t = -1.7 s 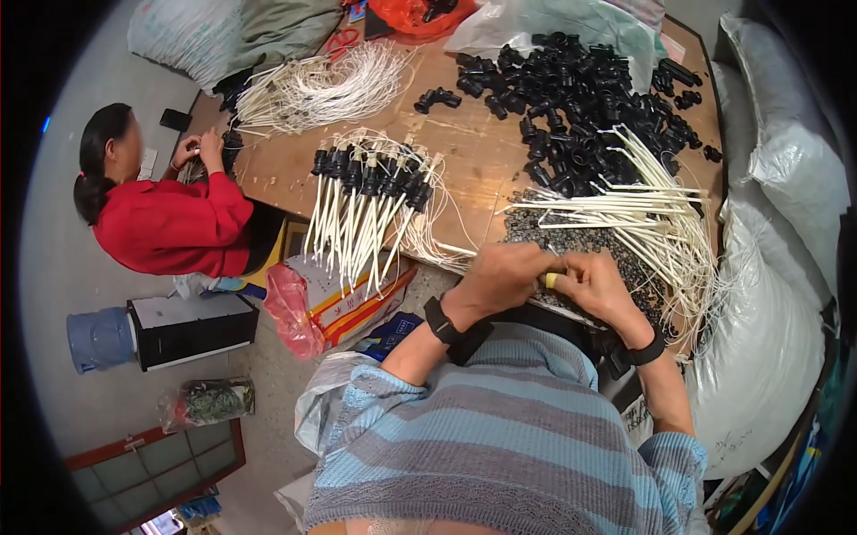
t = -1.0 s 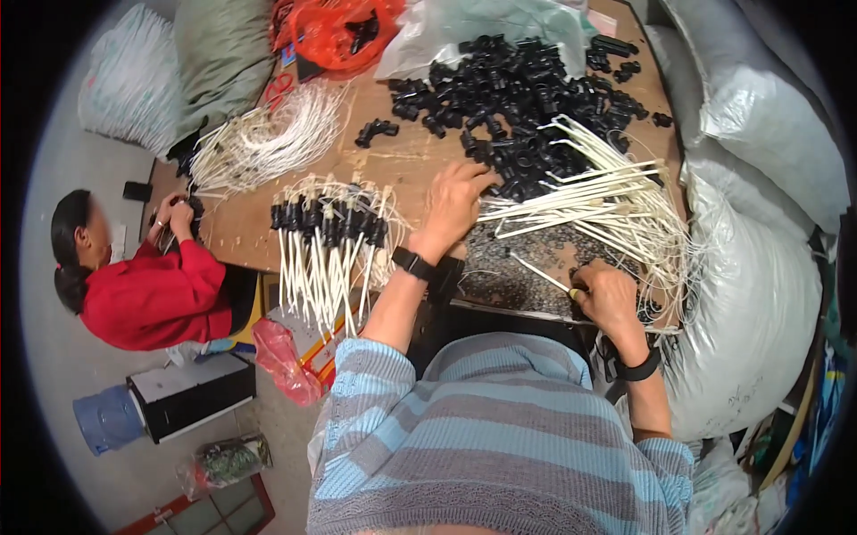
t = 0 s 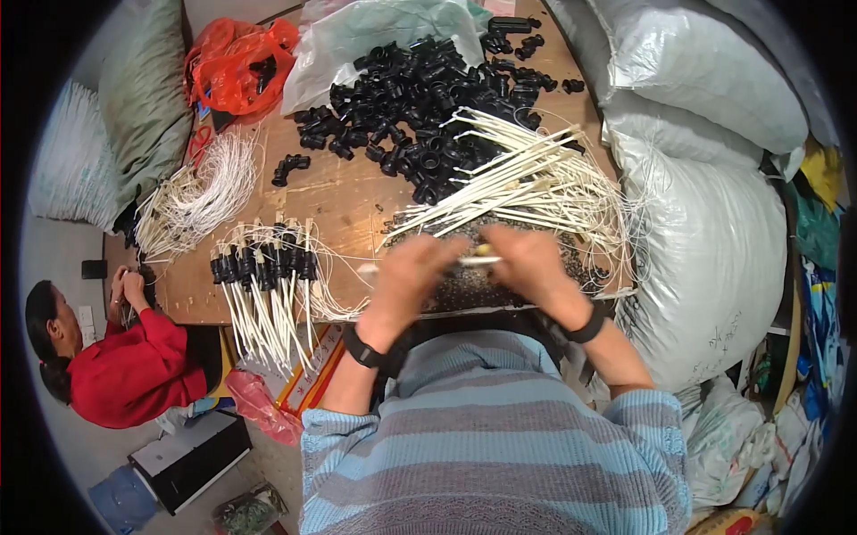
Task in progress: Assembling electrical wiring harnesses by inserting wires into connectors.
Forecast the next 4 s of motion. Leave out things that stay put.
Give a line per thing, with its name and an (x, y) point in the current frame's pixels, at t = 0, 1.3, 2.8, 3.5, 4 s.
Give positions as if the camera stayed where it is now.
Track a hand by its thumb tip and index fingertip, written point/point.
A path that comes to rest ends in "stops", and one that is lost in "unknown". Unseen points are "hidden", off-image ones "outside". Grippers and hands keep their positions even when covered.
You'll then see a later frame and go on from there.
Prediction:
white sleeved wire: (462, 261) (428, 270) (447, 245) (451, 262) (422, 269)
black plastic connector: (439, 259) (437, 268) (445, 248) (460, 256) (440, 261)
left hand: (427, 270)/(447, 251) (427, 281)/(442, 252) (443, 251)/(445, 236) (446, 276)/(460, 242) (439, 272)/(443, 249)
right hand: (488, 255)/(490, 238) (452, 271)/(447, 265) (456, 243)/(452, 239) (476, 242)/(464, 235) (475, 265)/(458, 250)

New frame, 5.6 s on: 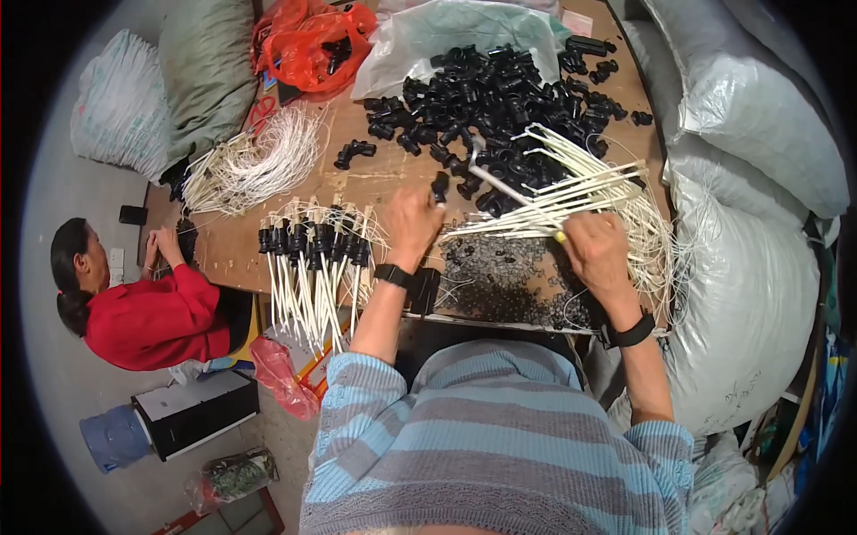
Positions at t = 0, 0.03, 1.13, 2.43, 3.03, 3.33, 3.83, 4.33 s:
white sleeved wire: (522, 201) (513, 208) (509, 245) (467, 254) (511, 256) (480, 264) (476, 274) (479, 274)
black plastic connector: (441, 187) (440, 189) (445, 212) (473, 249) (513, 249) (482, 260) (492, 270) (485, 272)
left hand: (439, 210)/(431, 206) (437, 210)/(429, 206) (446, 221)/(452, 200) (474, 261)/(467, 243) (521, 259)/(525, 253) (481, 272)/(487, 252) (473, 279)/(491, 259) (488, 279)/(495, 254)
right hand: (571, 233)/(570, 226) (565, 237)/(563, 228) (544, 271)/(532, 262) (562, 267)/(560, 281) (551, 286)/(560, 270) (513, 282)/(518, 279) (515, 274)/(508, 265) (514, 281)/(508, 271)

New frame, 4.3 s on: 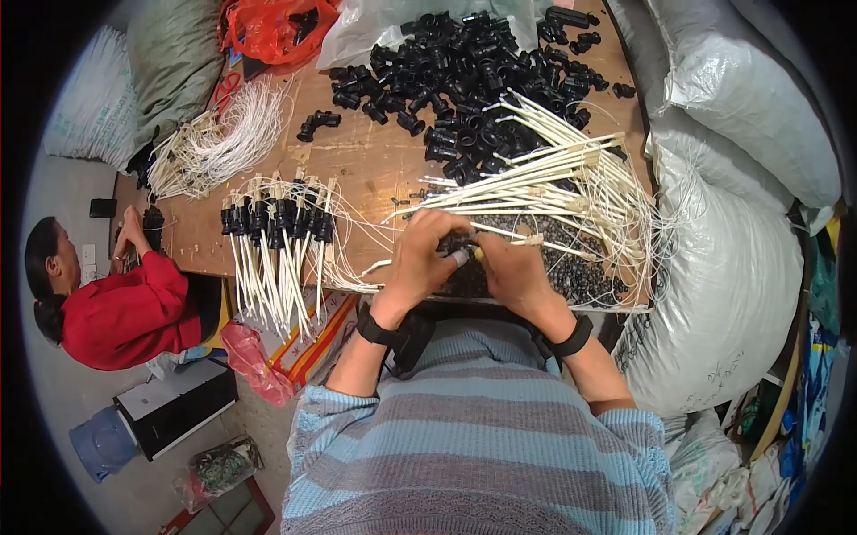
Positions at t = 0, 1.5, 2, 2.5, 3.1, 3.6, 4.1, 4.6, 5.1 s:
white sleeved wire: (449, 249) (449, 266) (458, 251) (468, 247) (453, 234) (466, 247) (460, 246) (445, 252) (284, 242)
black plastic connector: (455, 246) (472, 259) (480, 248) (478, 246) (449, 235) (482, 249) (475, 244) (479, 250) (288, 212)
left hand: (459, 254)/(466, 227) (384, 204)/(396, 188) (412, 218)/(425, 209) (463, 243)/(476, 229) (450, 233)/(460, 223) (470, 260)/(483, 234) (463, 254)/(471, 231) (462, 263)/(476, 250) (309, 211)/(293, 186)
right hand: (486, 255)/(479, 245) (487, 251)/(485, 245) (495, 238)/(493, 235) (490, 236)/(487, 235) (480, 251)/(488, 250) (514, 247)/(507, 229) (509, 256)/(492, 234) (484, 267)/(493, 263) (488, 250)/(491, 231)

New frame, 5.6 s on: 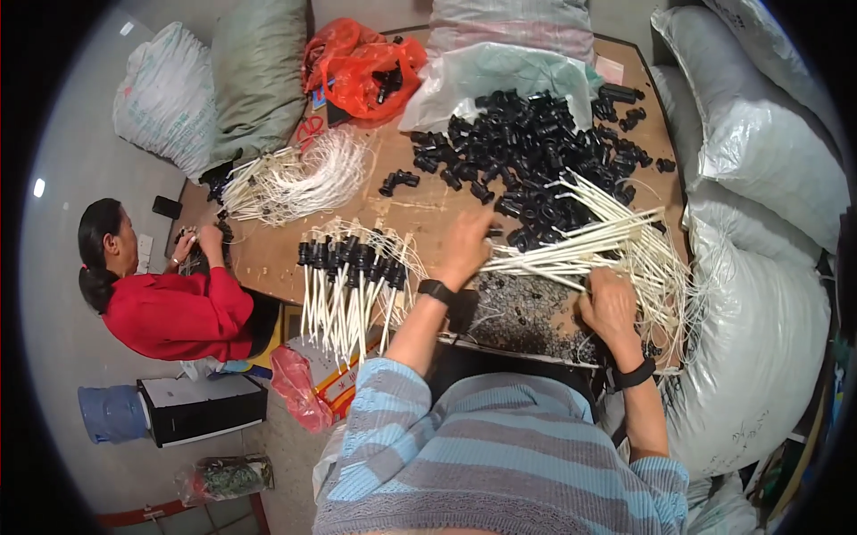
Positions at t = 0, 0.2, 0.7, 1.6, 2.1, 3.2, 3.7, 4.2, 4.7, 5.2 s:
white sleeved wire: hidden (543, 264) (518, 300) (487, 289) (499, 298) (491, 330) (500, 325) (500, 326) (511, 334) (499, 326)
black plastic connector: (491, 233) (468, 244) (493, 287) (488, 286) (505, 296) (513, 328) (507, 322) (504, 325) (517, 330) (520, 320)
left hand: (483, 238)/(492, 221) (467, 254)/(473, 230) (478, 285)/(494, 275) (497, 295)/(497, 281) (491, 306)/(506, 285) (472, 297)/(476, 279) (508, 331)/(516, 302) (502, 325)/(507, 317) (487, 302)/(496, 289) (450, 283)/(454, 270)
right hand: (588, 290)/(592, 285) (567, 292)/(564, 280) (550, 319)/(543, 297) (523, 315)/(531, 299) (542, 303)/(538, 296) (529, 314)/(525, 307) (522, 322)/(522, 317) (519, 322)/(514, 313) (521, 321)/(519, 318) (531, 310)/(528, 309)

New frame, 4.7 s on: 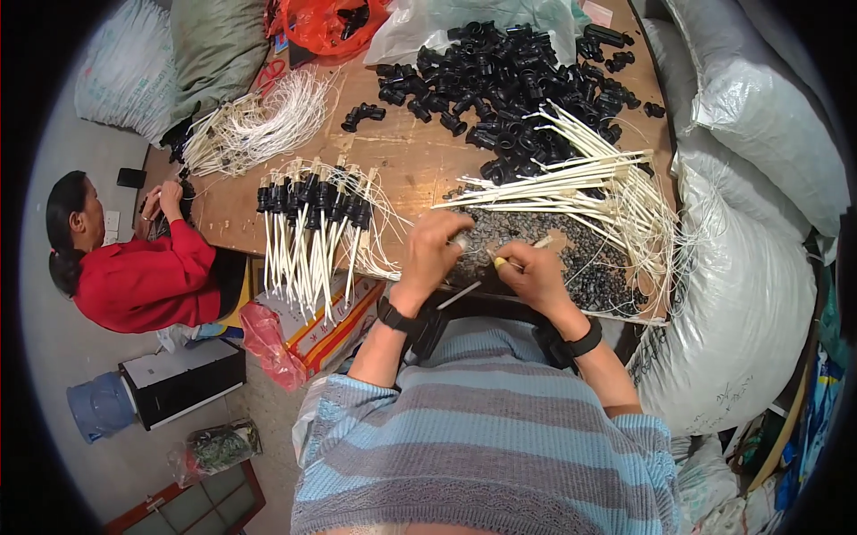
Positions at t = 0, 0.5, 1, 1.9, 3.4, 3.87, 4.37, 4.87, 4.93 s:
white sleeved wire: (487, 278) (475, 270) (485, 253) (488, 256) hidden hidden hidden hidden hidden
black plastic connector: (494, 274) (497, 263) (504, 248) (507, 251) hidden hidden hidden hidden hidden
white sleeved wire: hidden hidden hidden hidden (506, 207) (525, 201) (510, 233) (451, 225) (446, 222)
black plastic connector: hidden hidden hidden hidden hidden (464, 165) (487, 224) (467, 214) (451, 214)
left hand: (461, 243)/(471, 229) (421, 223)/(425, 209) (467, 234)/(477, 224) (495, 251)/(507, 228) (440, 193)/(448, 166) (451, 171)/(461, 149) (469, 221)/(492, 208) (474, 226)/(480, 206) (462, 227)/(465, 210)
right hand: (498, 264)/(496, 260) (509, 253)/(506, 251) (517, 239)/(517, 238) (525, 245)/(519, 236) (533, 236)/(532, 226) (556, 227)/(558, 221) (530, 246)/(525, 226) (599, 222)/(597, 236) (568, 238)/(565, 243)

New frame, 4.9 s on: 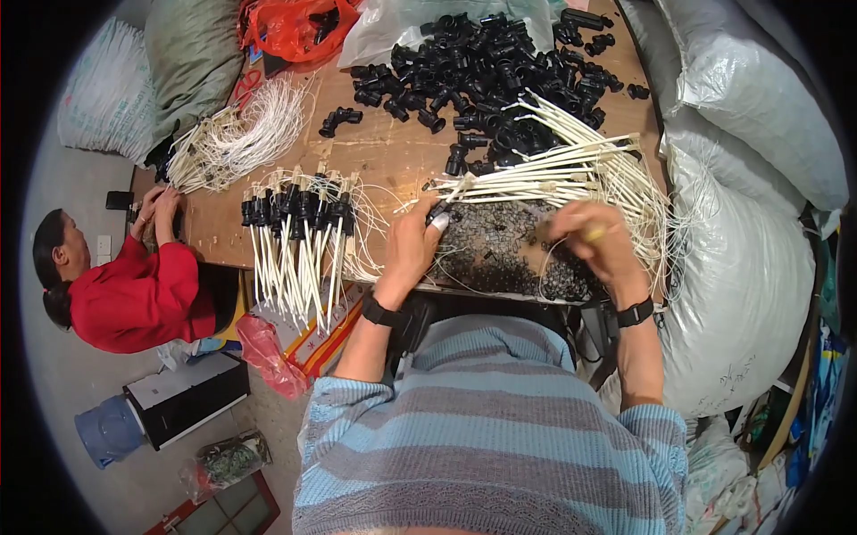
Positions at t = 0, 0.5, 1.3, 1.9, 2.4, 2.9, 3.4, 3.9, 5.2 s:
white sleeved wire: (431, 221) (446, 229) (451, 243) (465, 258) (464, 259) (467, 254) (477, 254) (476, 239) (462, 254)
black plastic connector: (437, 213) (451, 224) (464, 237) (476, 254) (475, 258) (492, 248) (494, 250) (480, 240) (482, 247)
left hand: (448, 225)/(451, 207) (456, 236)/(462, 217) (451, 248)/(467, 225) (467, 261)/(489, 238) (460, 248)/(466, 238) (418, 216)/(425, 205) (486, 242)/(498, 231) (477, 241)/(484, 227) (475, 256)/(484, 238)
right hand: (556, 231)/(554, 235) (499, 237)/(498, 230) (500, 240)/(497, 236) (493, 258)/(486, 244) (491, 257)/(485, 249) (507, 239)/(505, 236) (501, 234)/(499, 235) (500, 242)/(503, 243) (508, 256)/(496, 240)

